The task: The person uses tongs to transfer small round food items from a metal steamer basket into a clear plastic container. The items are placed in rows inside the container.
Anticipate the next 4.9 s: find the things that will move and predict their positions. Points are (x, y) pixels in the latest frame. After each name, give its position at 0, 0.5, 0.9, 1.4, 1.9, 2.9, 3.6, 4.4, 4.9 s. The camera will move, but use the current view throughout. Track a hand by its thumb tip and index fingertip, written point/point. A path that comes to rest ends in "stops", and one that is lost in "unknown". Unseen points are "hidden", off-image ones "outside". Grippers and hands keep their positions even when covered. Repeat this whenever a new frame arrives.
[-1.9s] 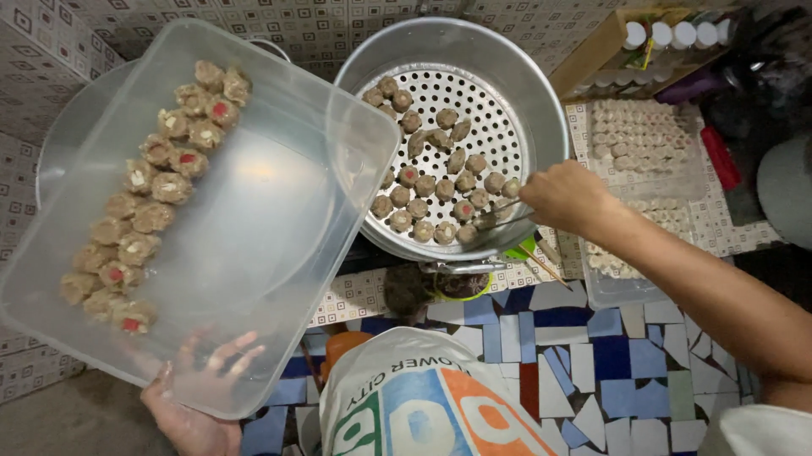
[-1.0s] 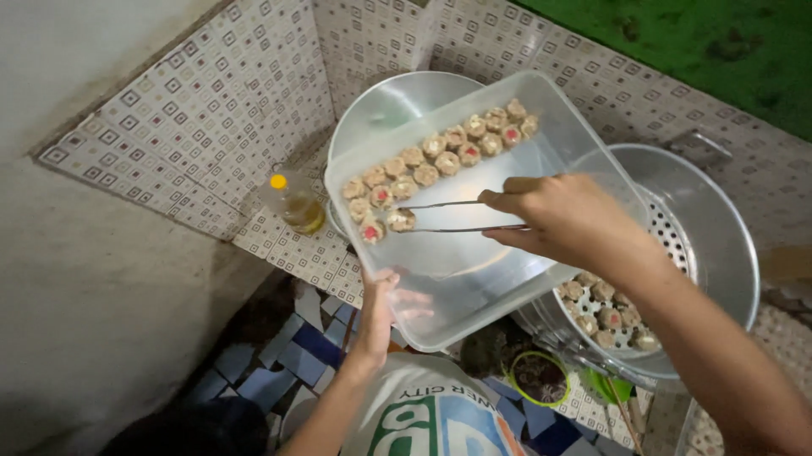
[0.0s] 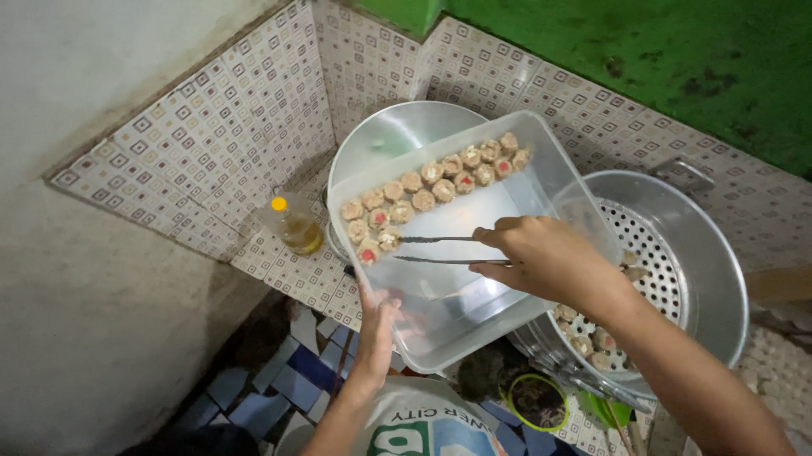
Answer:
clear plastic container: (472, 241) (454, 227) (440, 210) (436, 214) (442, 225) (467, 238) (469, 236) stops
metal tongs: (462, 250) (657, 210) (713, 261) (685, 248) (681, 254) (495, 228) (487, 242) (481, 235) (506, 239)
white-topped dumpling: (388, 238) (393, 230) (389, 219) (386, 219) (390, 228) (397, 239) (400, 237) (392, 241) (400, 233)
round beige dumpling: (666, 258) (666, 258) (666, 258) (666, 258) (654, 241) (416, 229) (422, 245) (413, 239) (423, 225)
left hand: (392, 300)/(363, 268) (383, 297)/(383, 281) (377, 291)/(387, 277) (368, 284)/(375, 273) (379, 295)/(381, 280) (391, 305)/(371, 274) (393, 305)/(367, 269) (392, 300)/(373, 268) (396, 302)/(384, 271)
right hand: (474, 269)/(475, 243) (673, 243)/(693, 202) (724, 280)/(730, 267) (689, 255)/(703, 263) (692, 265)/(694, 269) (507, 250)/(507, 211) (521, 243)/(557, 263) (496, 250)/(495, 222) (521, 256)/(521, 233)

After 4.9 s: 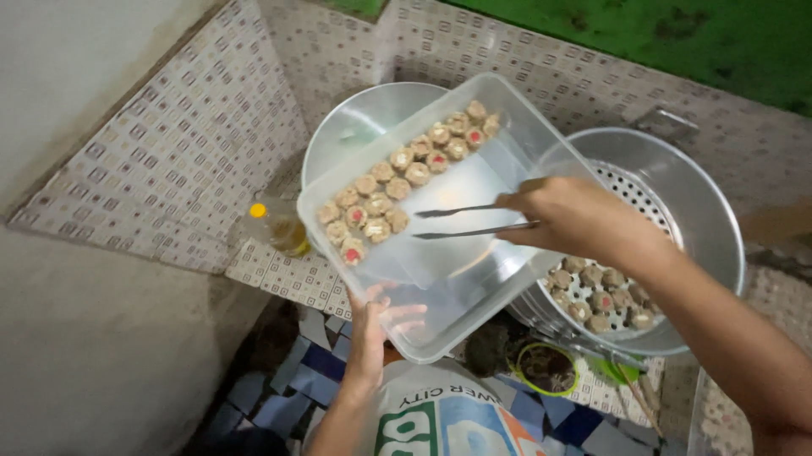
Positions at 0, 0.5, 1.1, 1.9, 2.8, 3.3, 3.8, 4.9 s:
clear plastic container: (449, 215) (424, 204) (405, 190) (435, 207) (426, 214) (406, 204) (399, 195) (426, 209)
metal tongs: (482, 220) (725, 140) (641, 212) (520, 196) (506, 194) (703, 205) (611, 189) (497, 179)
white-topped dumpling: (377, 229) (364, 219) (352, 209) (372, 222) (364, 226) (350, 217) (344, 210) (358, 222)
round beige dumpling: (397, 219) (386, 208) (372, 197) (391, 208) (386, 215) (375, 208) (368, 202) (380, 211)
round beige dumpling: (647, 200) (647, 200) (606, 218) (444, 203) (403, 199) (386, 190) (379, 183) (400, 196)
round beige dumpling: (592, 191) (592, 191) (592, 191) (592, 191) (592, 191) (592, 191) (588, 186) (435, 178)
left hand: (382, 300)/(368, 269) (351, 282)/(373, 271) (339, 273)/(361, 264) (374, 290)/(363, 264) (363, 294)/(367, 274) (338, 280)/(365, 271) (331, 273)/(358, 264) (353, 287)/(345, 258)
right hand: (500, 236)/(498, 212) (722, 175)/(742, 129) (685, 213)/(683, 218) (555, 214)/(544, 185) (531, 220)/(529, 183) (717, 223)/(715, 204) (613, 203)/(629, 207) (509, 206)/(514, 169)

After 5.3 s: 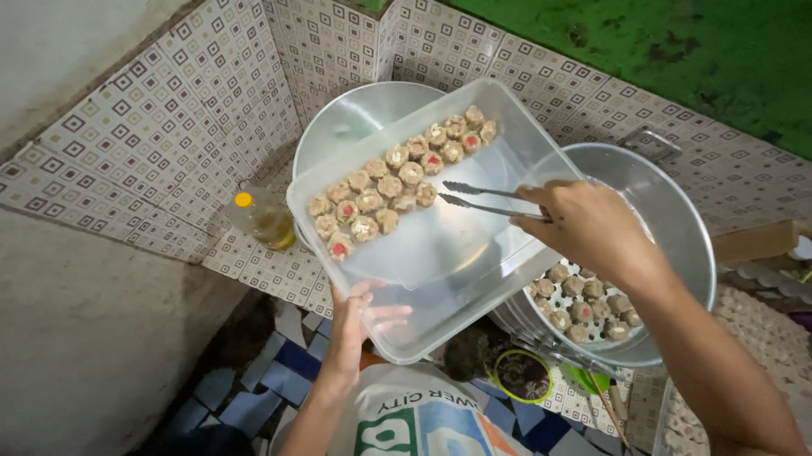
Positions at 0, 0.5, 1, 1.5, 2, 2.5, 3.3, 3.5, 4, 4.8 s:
clear plastic container: (436, 219) (428, 218) (404, 209) (408, 203) (427, 211) (439, 219) (436, 221) (420, 217) (398, 200) (380, 199)
metal tongs: (501, 201) (648, 147) (610, 199) (642, 191) (719, 187) (542, 197) (532, 176) (570, 165) (673, 205) (606, 184)
white-topped dumpling: (364, 228) (355, 227) (346, 214) (346, 212) (360, 217) (364, 225) (361, 225) (356, 224) (343, 207) (327, 208)
round beige dumpling: (386, 219) (378, 217) (370, 208) (371, 203) (384, 210) (388, 217) (385, 217) (379, 215) (367, 201) (351, 201)
round beige dumpling: (405, 203) (399, 200) (390, 190) (391, 185) (404, 193) (409, 199) (405, 201) (400, 199) (387, 187) (370, 184)
round beige dumpling: (425, 194) (421, 190) (411, 182) (411, 177) (426, 184) (432, 191) (426, 196) (422, 192) (404, 177) (386, 174)
round beige dumpling: hidden hidden (578, 189) (602, 165) (639, 119) (478, 205) (465, 171) (456, 170) (440, 155) (420, 148)
left hand: (361, 292)/(340, 257) (342, 287)/(370, 280) (332, 278)/(357, 271) (335, 274)/(363, 269) (346, 281)/(370, 273) (349, 288)/(376, 279) (350, 291)/(367, 280) (339, 287)/(370, 279) (318, 264)/(355, 265) (301, 267)/(345, 261)
right hand: (513, 223)/(519, 193) (653, 186)/(660, 156) (612, 212)/(625, 209) (655, 209)/(651, 204) (734, 227)/(731, 192) (565, 208)/(551, 175) (552, 195)/(551, 165) (594, 196)/(598, 156) (682, 225)/(684, 230) (620, 193)/(621, 209)

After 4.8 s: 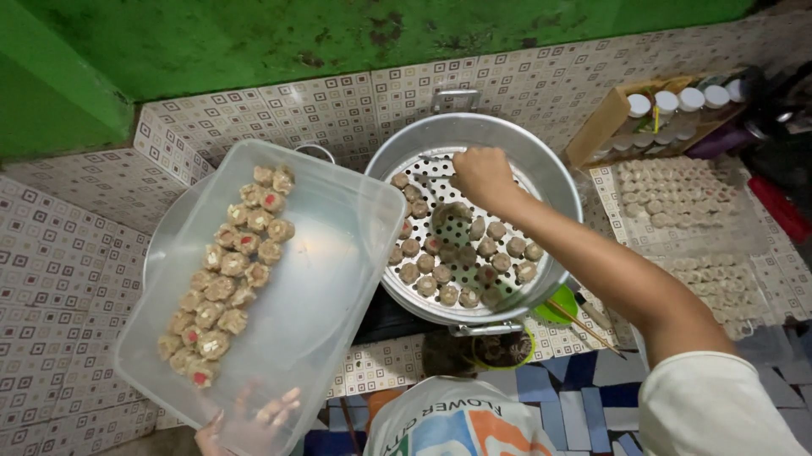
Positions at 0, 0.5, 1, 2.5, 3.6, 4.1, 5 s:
clear plastic container: (261, 301) (265, 305) (270, 304) (298, 296) (297, 289) stops
metal tongs: (448, 170) (436, 183) (476, 158) (348, 200) (413, 271) (489, 247) (463, 200)
white-topped dumpling: (213, 343) (211, 350) (215, 347) (232, 341) (230, 346) (236, 343) (244, 337)
round beige dumpling: (233, 322) (233, 326) (237, 325) (249, 321) (246, 325) (255, 322) (264, 313)
round beige dumpling: (244, 295) (243, 301) (249, 299) (258, 297) (255, 300) (267, 296) (275, 288)
round beige dumpling: (258, 275) (258, 280) (263, 279) (275, 281) (269, 282) (282, 279) (289, 269)
round beige dumpling: (280, 231) (282, 236) (288, 236) (293, 241) (288, 243) (304, 238) (311, 228)
round beige dumpling: (412, 193) (410, 194) (449, 161) (271, 239) (286, 230) (308, 222) (321, 207)
round beige dumpling: (419, 209) (419, 209) (419, 209) hidden hidden hidden (441, 210)
left hand: (217, 411)/(256, 379) (220, 422)/(256, 386) (223, 416)/(256, 386) (255, 405)/(253, 379) (251, 405)/(255, 383) (255, 411)/(272, 379) (256, 400)/(291, 367)
right hand: (463, 170)/(472, 184) (442, 192)/(461, 191) (489, 162)/(492, 157) (369, 218)/(351, 176) (388, 324)/(393, 311) (469, 301)/(455, 303) (470, 214)/(497, 202)

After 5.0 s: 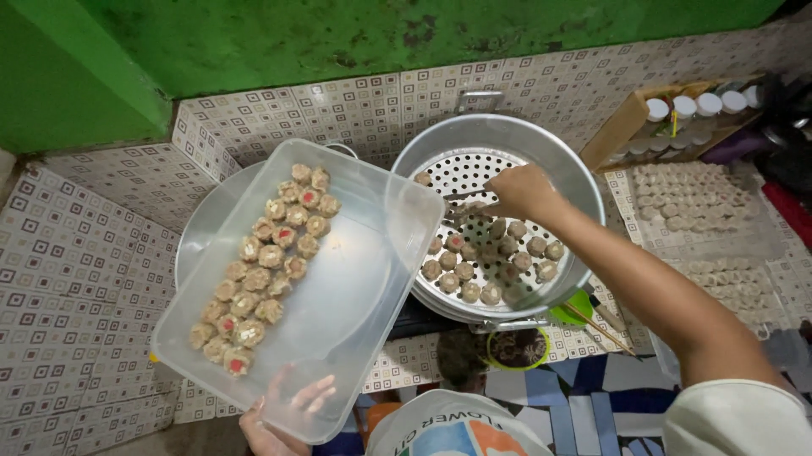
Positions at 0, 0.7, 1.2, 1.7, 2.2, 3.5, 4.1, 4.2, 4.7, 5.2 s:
clear plastic container: (299, 289) (315, 298) (312, 299) (313, 302) (315, 295) (318, 292) (314, 290) stops
metal tongs: (469, 200) (507, 134) (361, 180) (444, 206) (415, 238) (453, 268) (545, 192) (556, 186) (463, 267) (519, 231)
round beige dumpling: (327, 205) (327, 217) (323, 217) (324, 221) (334, 215) (339, 204) (341, 203) (341, 204) (335, 204) (340, 208)
round beige dumpling: (448, 209) (432, 118) (342, 199) (356, 220) (363, 215) (360, 191) (361, 191) (361, 192) (357, 191) (361, 198)
left hand: (260, 397)/(295, 365) (268, 408)/(261, 370) (270, 406)/(261, 371) (266, 407)/(258, 371) (259, 408)/(273, 368) (263, 403)/(288, 366) (276, 405)/(283, 370) (271, 406)/(299, 376) (264, 404)/(285, 373) (277, 404)/(288, 371)
right hand: (476, 213)/(503, 203) (528, 166)/(528, 142) (387, 168)/(366, 154) (460, 261)/(455, 249) (420, 256)/(436, 218) (425, 307)/(414, 305) (516, 244)/(516, 266) (516, 239)/(515, 249) (426, 318)/(423, 313) (491, 280)/(484, 296)

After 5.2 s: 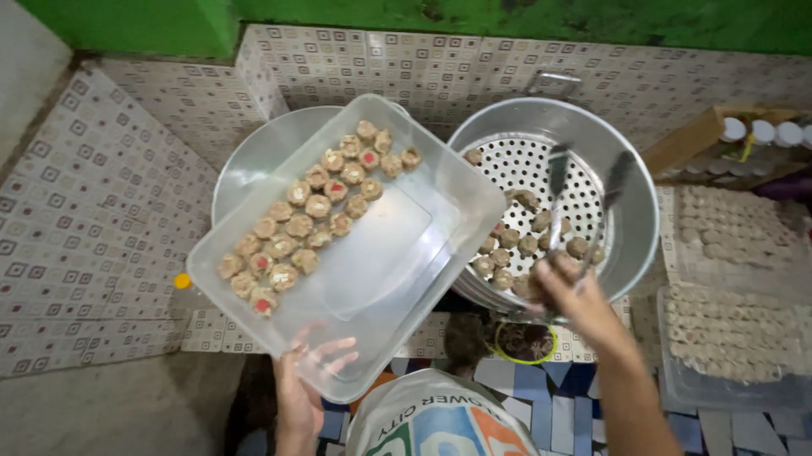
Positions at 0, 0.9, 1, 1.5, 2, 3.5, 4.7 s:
clear plastic container: (346, 247) (343, 243) (342, 243) (369, 252) (374, 250) (317, 244) (353, 258)
metal tongs: (579, 222) (564, 203) (558, 199) (597, 159) (386, 291) (559, 175) (390, 279)
white-topped dumpling: (283, 276) (282, 274) (283, 275) (298, 285) (295, 287) (260, 273) (282, 290)
round beige dumpling: (304, 261) (305, 257) (305, 259) (318, 269) (315, 273) (284, 257) (301, 275)
round beige dumpling: (320, 238) (319, 234) (319, 235) (331, 248) (326, 252) (299, 233) (315, 253)
round beige dumpling: (340, 224) (340, 221) (338, 222) (350, 234) (344, 238) (319, 221) (335, 239)
round beige dumpling: (370, 189) (370, 186) (369, 186) (378, 200) (369, 204) (352, 185) (361, 205)
round beige dumpling: (391, 165) (390, 161) (388, 160) (397, 178) (386, 181) (374, 161) (380, 181)
round beige dumpling: (410, 158) (410, 152) (410, 153) (413, 172) (402, 175) (395, 154) (398, 173)
round beige dumpling: (527, 199) (526, 198) (525, 198) (532, 116) (308, 321) (259, 309) (287, 325)
round beige dumpling: (507, 199) hidden hidden hidden hidden (506, 187) (325, 295)
left hand: (300, 348)/(311, 319) (293, 341)/(309, 313) (296, 343)/(321, 319) (322, 354)/(336, 330) (314, 356)/(303, 323) (259, 347)/(285, 322) (293, 353)/(316, 333)
right hand: (538, 266)/(524, 282) (569, 208)/(598, 216) (570, 206)/(599, 214) (618, 196)/(609, 175) (403, 314)/(395, 271) (584, 177)/(585, 169) (411, 281)/(412, 242)

